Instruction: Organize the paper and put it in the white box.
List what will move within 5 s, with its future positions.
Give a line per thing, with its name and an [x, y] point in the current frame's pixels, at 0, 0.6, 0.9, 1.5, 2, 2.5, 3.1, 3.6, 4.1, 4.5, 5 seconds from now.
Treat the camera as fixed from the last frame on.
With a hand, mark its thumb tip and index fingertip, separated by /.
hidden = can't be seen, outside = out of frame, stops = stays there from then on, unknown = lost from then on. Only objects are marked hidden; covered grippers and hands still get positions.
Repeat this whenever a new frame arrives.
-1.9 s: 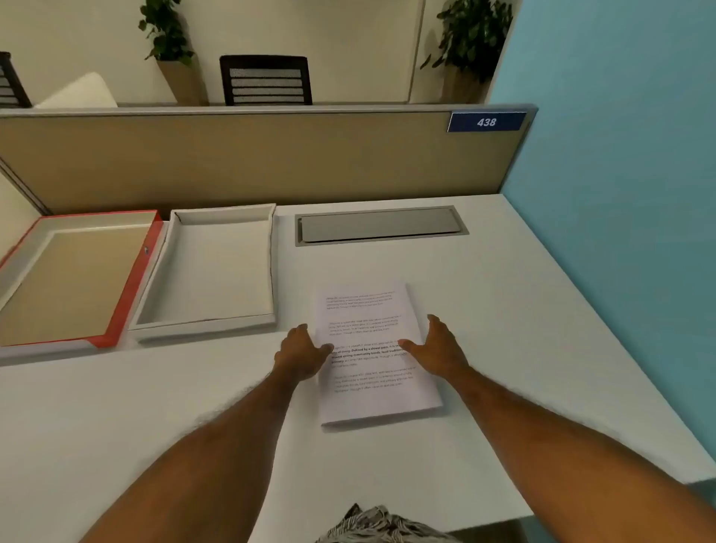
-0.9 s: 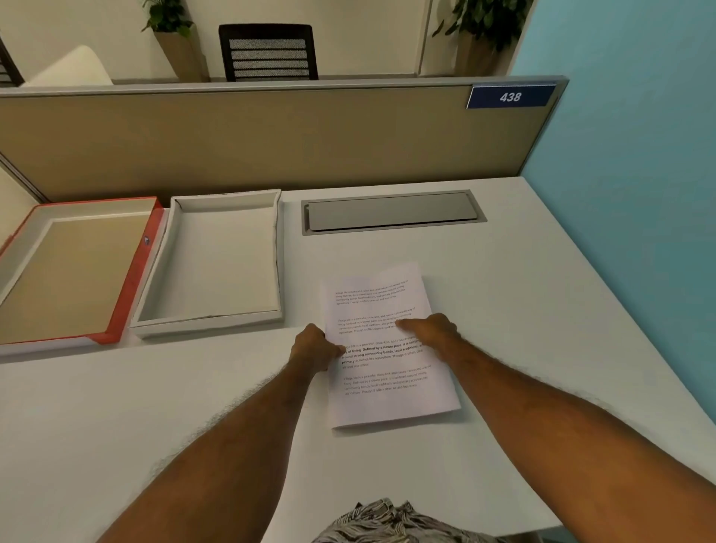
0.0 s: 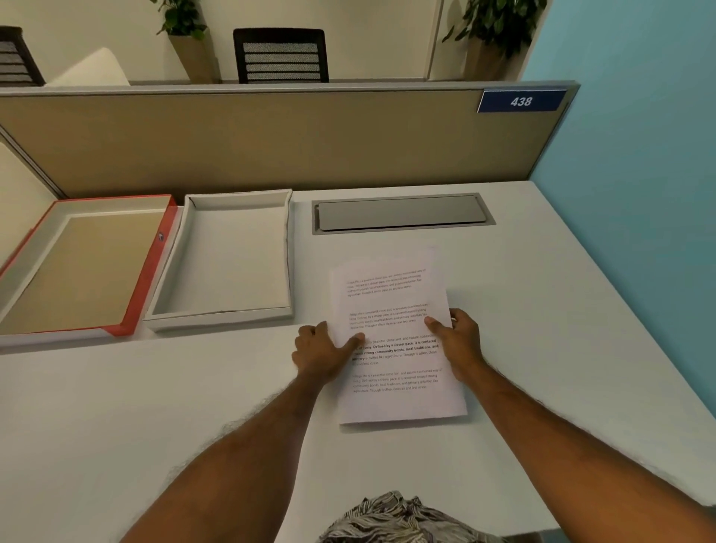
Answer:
stack of printed paper: [395, 334] [399, 302] [399, 289] [399, 300] [399, 301] [394, 285] [389, 282] [377, 283] [337, 297] [251, 238] [230, 245]
left hand: [363, 339]/[328, 331] [365, 305]/[341, 291] [358, 300]/[339, 285] [330, 218]/[347, 244] [329, 240]/[343, 237] [350, 277]/[339, 258] [346, 294]/[338, 286] [335, 280]/[328, 284] [295, 289]/[288, 296] [201, 219]/[213, 232] [189, 234]/[196, 240]
right hand: [427, 321]/[433, 315] [436, 292]/[444, 285] [435, 285]/[449, 271] [469, 216]/[462, 238] [483, 248]/[462, 247] [435, 271]/[447, 263] [422, 290]/[434, 278] [412, 276]/[420, 276] [370, 282]/[378, 283] [287, 221]/[296, 225] [256, 233]/[267, 235]

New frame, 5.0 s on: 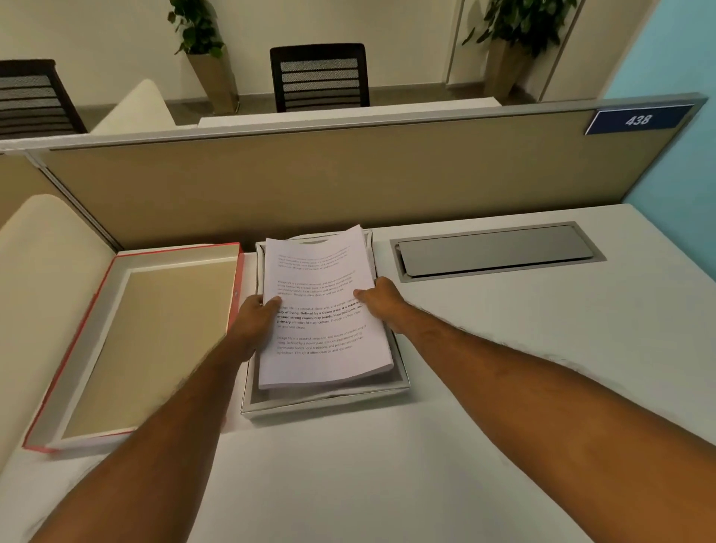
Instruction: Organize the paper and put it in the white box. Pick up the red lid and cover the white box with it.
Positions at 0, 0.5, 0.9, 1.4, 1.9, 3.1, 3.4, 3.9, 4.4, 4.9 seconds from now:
stack of printed paper: [321, 306] [319, 311] [319, 314] [316, 317] [307, 340] stops
red box lid: [151, 339] [151, 339] [151, 339] [151, 339] [151, 339] [162, 337] [158, 343] [141, 332] [176, 298] [198, 278]
left hand: [279, 299]/[285, 304] [282, 304]/[278, 308] [290, 309]/[274, 312] [305, 325]/[281, 305] [256, 382]/[225, 356] [120, 417]/[15, 454] [95, 434]/[15, 446] [63, 412]/[10, 416] [142, 381]/[61, 352] [159, 383]/[142, 345]
right hand: [355, 294]/[361, 291] [355, 301]/[363, 298] [347, 310]/[359, 302] [342, 324]/[357, 298] [299, 389]/[315, 336] [188, 417]/[219, 377] [187, 428]/[213, 386] [191, 429]/[214, 385] [83, 299]/[131, 300] [183, 304]/[218, 283]

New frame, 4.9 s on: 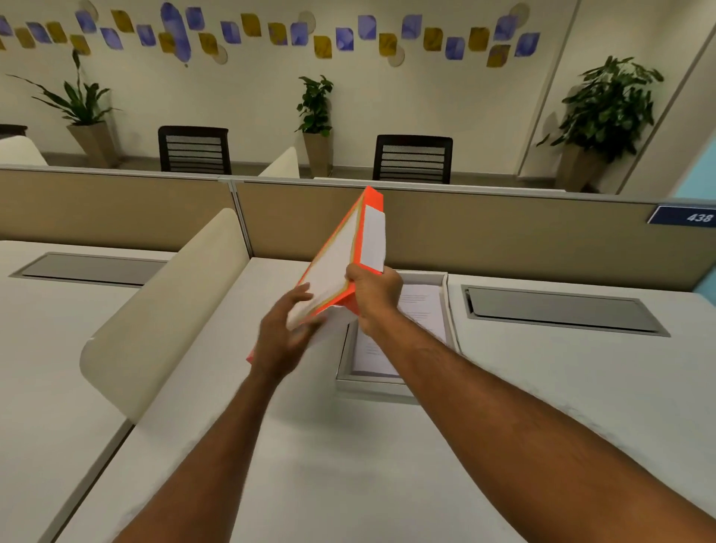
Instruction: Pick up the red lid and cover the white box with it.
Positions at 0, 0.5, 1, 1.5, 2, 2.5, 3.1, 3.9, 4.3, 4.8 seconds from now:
red box lid: [330, 272] [360, 262] [399, 264] [408, 275] [408, 301] [404, 314] [401, 322] [399, 330] [398, 337] [399, 330]
left hand: [323, 315]/[311, 294] [287, 296]/[300, 296] [326, 270]/[342, 273] [340, 268]/[360, 276] [350, 312]/[358, 305] [349, 344]/[350, 330] [347, 356]/[353, 344] [381, 297]/[370, 280] [383, 293]/[372, 281] [383, 316]/[376, 303]
right hand: [346, 271]/[361, 267] [423, 282]/[422, 279] [470, 278]/[462, 275] [473, 286]/[465, 285] [469, 324]/[464, 314] [452, 354]/[462, 335] [440, 369]/[461, 346] [416, 303]/[429, 286] [416, 296]/[429, 282] [423, 319]/[435, 303]

